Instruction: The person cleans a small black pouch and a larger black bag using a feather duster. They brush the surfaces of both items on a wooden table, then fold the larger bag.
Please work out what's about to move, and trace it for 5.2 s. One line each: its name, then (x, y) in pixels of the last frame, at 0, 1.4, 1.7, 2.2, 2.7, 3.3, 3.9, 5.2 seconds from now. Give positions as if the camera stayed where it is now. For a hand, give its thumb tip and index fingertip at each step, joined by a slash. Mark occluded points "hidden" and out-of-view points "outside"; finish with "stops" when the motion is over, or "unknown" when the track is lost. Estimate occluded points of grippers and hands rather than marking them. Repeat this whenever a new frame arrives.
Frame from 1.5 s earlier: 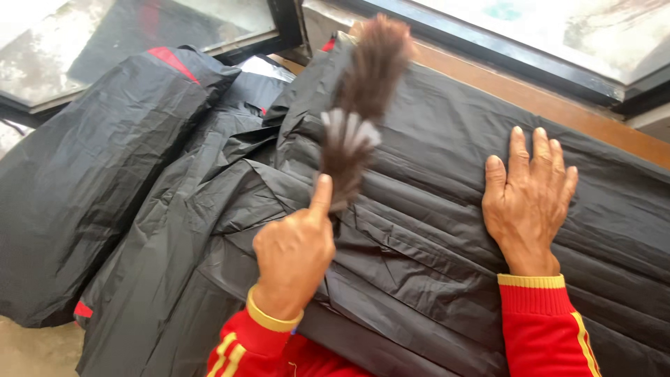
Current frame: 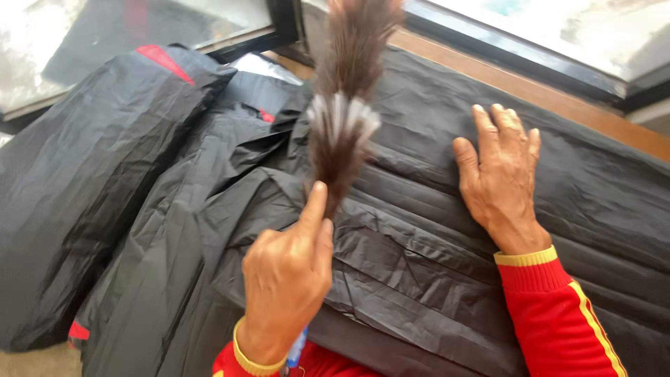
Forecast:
brown feather duster with blue handle: (340, 141) (632, 260) (646, 291) (648, 278) outside outside (628, 154) (562, 220)
large black fabric bag: (429, 220) (429, 220) (429, 220) (455, 250) (465, 236) (462, 210) (481, 211) (481, 211)
left hand: (326, 225)/(318, 186) (459, 287)/(488, 256) (411, 306)/(448, 255) (467, 238)/(468, 240) (519, 127)/(500, 131) (486, 96)/(492, 58) (512, 140)/(519, 100) (520, 205)/(520, 179)
right hand: (458, 144)/(476, 110) (579, 325)/(571, 284) (599, 369)/(612, 329) (627, 334)/(642, 335) outside (661, 141)/outside (612, 210)/(609, 180) (550, 274)/(571, 235)

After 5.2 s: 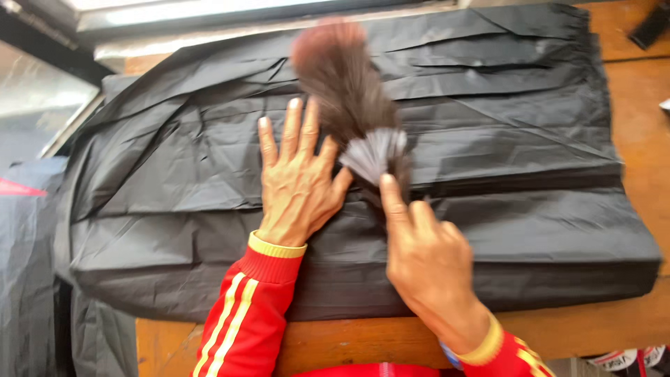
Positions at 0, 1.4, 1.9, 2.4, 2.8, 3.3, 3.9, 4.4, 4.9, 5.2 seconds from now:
brown feather duster with blue handle: (379, 165) (547, 140) (512, 156) (467, 161) (530, 117) (333, 156) (252, 147) (233, 168) (174, 202) (24, 226)
left hand: (349, 166)/(336, 142) (424, 157)/(412, 108) (424, 160)/(411, 113) (405, 170)/(410, 141) (387, 129)/(375, 83) (289, 135)/(277, 109) (275, 120)/(254, 86) (348, 263)/(297, 206) (212, 304)/(191, 271) (125, 332)/(100, 303)
right hand: (396, 221)/(391, 176) (529, 217)/(523, 175) (515, 226)/(503, 182) (475, 230)/(468, 187) (512, 199)/(528, 151) (379, 211)/(369, 170) (322, 198)/(311, 151) (312, 147)/(308, 121) (325, 117)/(337, 79) (321, 118)/(333, 79)

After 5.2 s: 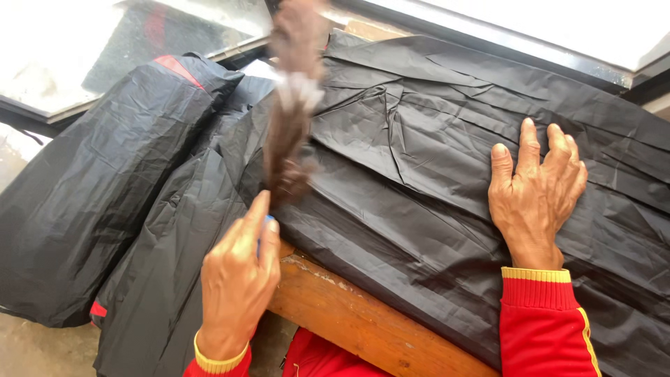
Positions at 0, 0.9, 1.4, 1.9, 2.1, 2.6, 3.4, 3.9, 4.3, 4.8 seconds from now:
brown feather duster with blue handle: (293, 110) (643, 196) outside outside stops
large black fabric bag: (476, 199) (476, 199) (476, 199) (488, 210) (481, 207) (454, 251) (543, 152) (509, 179) (513, 176) (502, 177)
left hand: (273, 228)/(267, 194) (499, 313)/(518, 264) (463, 151)/(501, 106) (434, 138)/(463, 45) (430, 134)/(467, 52) (371, 150)/(378, 114) (371, 78)/(399, 69) (347, 163)/(389, 131) (410, 201)/(411, 157) (453, 238)/(480, 195)
right hand: (500, 149)/(530, 123) (557, 242)/(560, 232) outside (643, 179)/outside (615, 181)/(657, 129) (612, 235)/(634, 194) outside outside/(663, 219) (644, 283)/(647, 233) (494, 261)/(526, 200)

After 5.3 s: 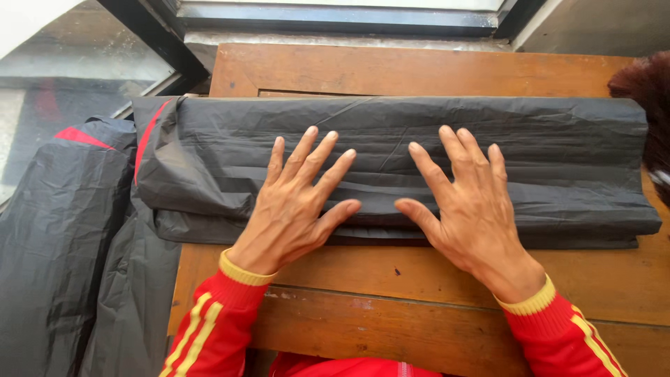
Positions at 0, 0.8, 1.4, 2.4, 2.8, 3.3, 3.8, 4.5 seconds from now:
large black fabric bag: (387, 170) (372, 164) (400, 169) (414, 155) (414, 155) (414, 155) (377, 163) (356, 175)
left hand: (359, 207)/(354, 155) (94, 104)/(72, 89) (447, 148)/(442, 105) (458, 157)/(477, 122) (447, 154)/(464, 123) (468, 256)/(485, 186) (492, 236)/(491, 236) (490, 238)/(473, 155)
right hand: (400, 206)/(416, 149) (395, 192)/(409, 142) (450, 133)/(472, 99) (493, 163)/(533, 116) (518, 167)/(570, 124) (514, 157)/(562, 122) (473, 166)/(498, 124) (466, 171)/(502, 129)

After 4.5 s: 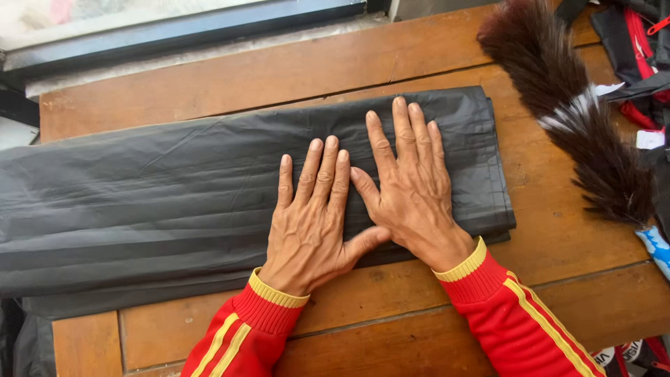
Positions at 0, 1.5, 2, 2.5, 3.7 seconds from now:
left hand: (390, 236)/(347, 152) (404, 260)/(388, 181) (398, 267)/(391, 197) (396, 263)/(365, 177) (404, 164)/(377, 99)
right hand: (352, 168)/(372, 114) (376, 170)/(405, 111) (372, 174)/(409, 114) (369, 189)/(397, 131) (320, 157)/(362, 97)

